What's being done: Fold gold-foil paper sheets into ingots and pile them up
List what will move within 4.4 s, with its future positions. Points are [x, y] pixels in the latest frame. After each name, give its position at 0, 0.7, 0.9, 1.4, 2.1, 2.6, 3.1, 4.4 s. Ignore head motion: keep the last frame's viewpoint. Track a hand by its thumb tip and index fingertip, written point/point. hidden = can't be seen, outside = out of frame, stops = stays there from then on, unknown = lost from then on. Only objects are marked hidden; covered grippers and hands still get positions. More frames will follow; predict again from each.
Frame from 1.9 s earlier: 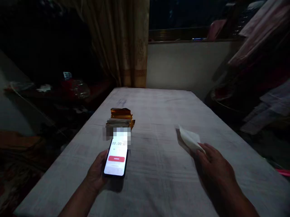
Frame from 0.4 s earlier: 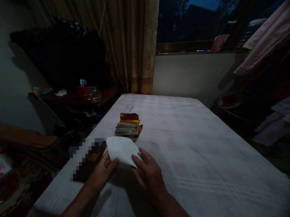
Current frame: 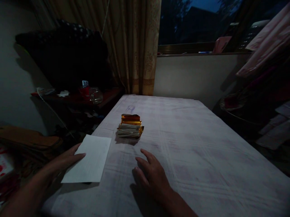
white paper sheet: [109, 157] [87, 162] [91, 156] stops
gold-foil paper sheet with white back: hidden hidden hidden [144, 123] [171, 145] [174, 146] [173, 152] [176, 151]
right hand: [137, 170]/[135, 159] [141, 130]/[138, 130] [141, 129]/[139, 131] [154, 129]/[151, 129] [183, 133]/[183, 136] [181, 152]/[178, 141] [179, 165]/[176, 155] unknown

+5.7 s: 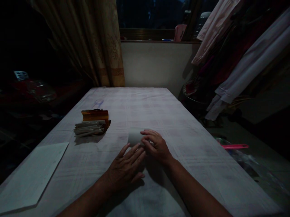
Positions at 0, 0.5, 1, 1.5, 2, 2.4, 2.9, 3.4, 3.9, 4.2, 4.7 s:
left hand: [141, 171]/[146, 155] [128, 152]/[129, 139] [125, 149]/[126, 135] [125, 138]/[133, 131] [122, 144]/[132, 138] [121, 146]/[129, 142] [128, 145]/[129, 132] [141, 161]/[143, 145] [141, 157]/[143, 143] [131, 144]/[133, 137] [129, 143]/[128, 144]
right hand: [144, 140]/[141, 142] [186, 125]/[191, 126] [165, 130]/[164, 132] [167, 129]/[164, 118] [171, 127]/[170, 116] [150, 146]/[141, 138] [144, 142]/[143, 144] [145, 142]/[143, 136] [145, 143]/[144, 138] [144, 142]/[142, 141] [139, 137]/[142, 136]

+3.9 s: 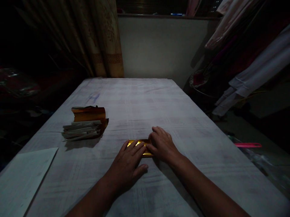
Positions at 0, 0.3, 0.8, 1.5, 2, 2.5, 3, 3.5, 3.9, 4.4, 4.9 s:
left hand: [146, 165]/[149, 148] [134, 149]/[136, 139] [131, 149]/[130, 149] [129, 146]/[130, 147] [129, 146]/[128, 145] [127, 143]/[127, 143] [129, 144]/[129, 146] [134, 148]/[131, 147] [133, 150]/[130, 148] [131, 154]/[131, 145] [123, 155]/[128, 144]
right hand: [149, 145]/[149, 140] [149, 146]/[146, 144] [144, 143]/[147, 140] [146, 142]/[147, 143] [147, 141]/[146, 142] [146, 140]/[144, 142] [146, 140]/[144, 141] [144, 142]/[141, 141] [143, 152]/[141, 152] [140, 153]/[142, 153] [150, 153]/[149, 152]

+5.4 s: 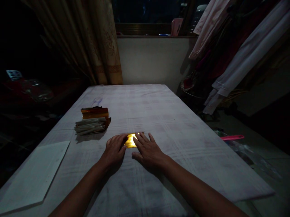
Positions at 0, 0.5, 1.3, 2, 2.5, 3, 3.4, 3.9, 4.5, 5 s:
left hand: [123, 146]/[128, 136] [131, 148]/[133, 149] [129, 141]/[127, 144] [128, 140]/[126, 143] [127, 141]/[126, 143] [137, 149]/[140, 145] [140, 152]/[140, 143] [139, 151]/[140, 142] [132, 153]/[133, 144] [127, 153]/[129, 144]
right hand: [131, 154]/[133, 138] [137, 153]/[138, 138] [144, 140]/[143, 141] [143, 138]/[145, 141] [143, 139]/[145, 141] [144, 138]/[144, 139] [144, 138]/[143, 138] [140, 149]/[137, 140] [140, 149]/[140, 138] [141, 151]/[139, 140]

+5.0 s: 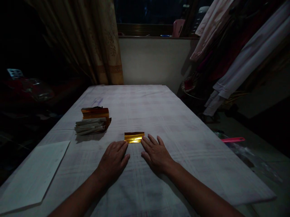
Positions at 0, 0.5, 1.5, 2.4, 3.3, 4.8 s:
gold-foil paper sheet with white back: [134, 137] [134, 138] [134, 138] [132, 135] [134, 132] [132, 144]
left hand: [127, 154]/[128, 145] [127, 142]/[125, 145] [125, 141]/[123, 134] [122, 134]/[120, 132] [125, 134]/[126, 128] [124, 152]/[126, 151]
right hand: [141, 152]/[139, 141] [143, 140]/[142, 140] [144, 140]/[142, 139] [139, 142]/[137, 135] [140, 140]/[139, 131] [142, 150]/[138, 147]

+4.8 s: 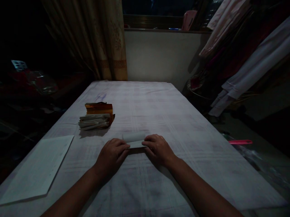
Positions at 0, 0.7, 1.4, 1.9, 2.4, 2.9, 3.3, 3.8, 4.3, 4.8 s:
left hand: [127, 149]/[130, 148] [127, 140]/[125, 142] [134, 151]/[137, 144] [134, 151]/[137, 145] [134, 151]/[137, 144] [132, 152]/[136, 144] [131, 152]/[135, 145] [125, 149]/[127, 144] [130, 154]/[133, 146] [129, 145]/[130, 145]
right hand: [146, 147]/[141, 145] [144, 138]/[147, 142] [145, 139]/[147, 143] [145, 139]/[147, 142] [137, 153]/[134, 142] [143, 155]/[142, 139] [139, 158]/[138, 143] [140, 158]/[141, 141] [142, 157]/[140, 142] [143, 144]/[139, 137]

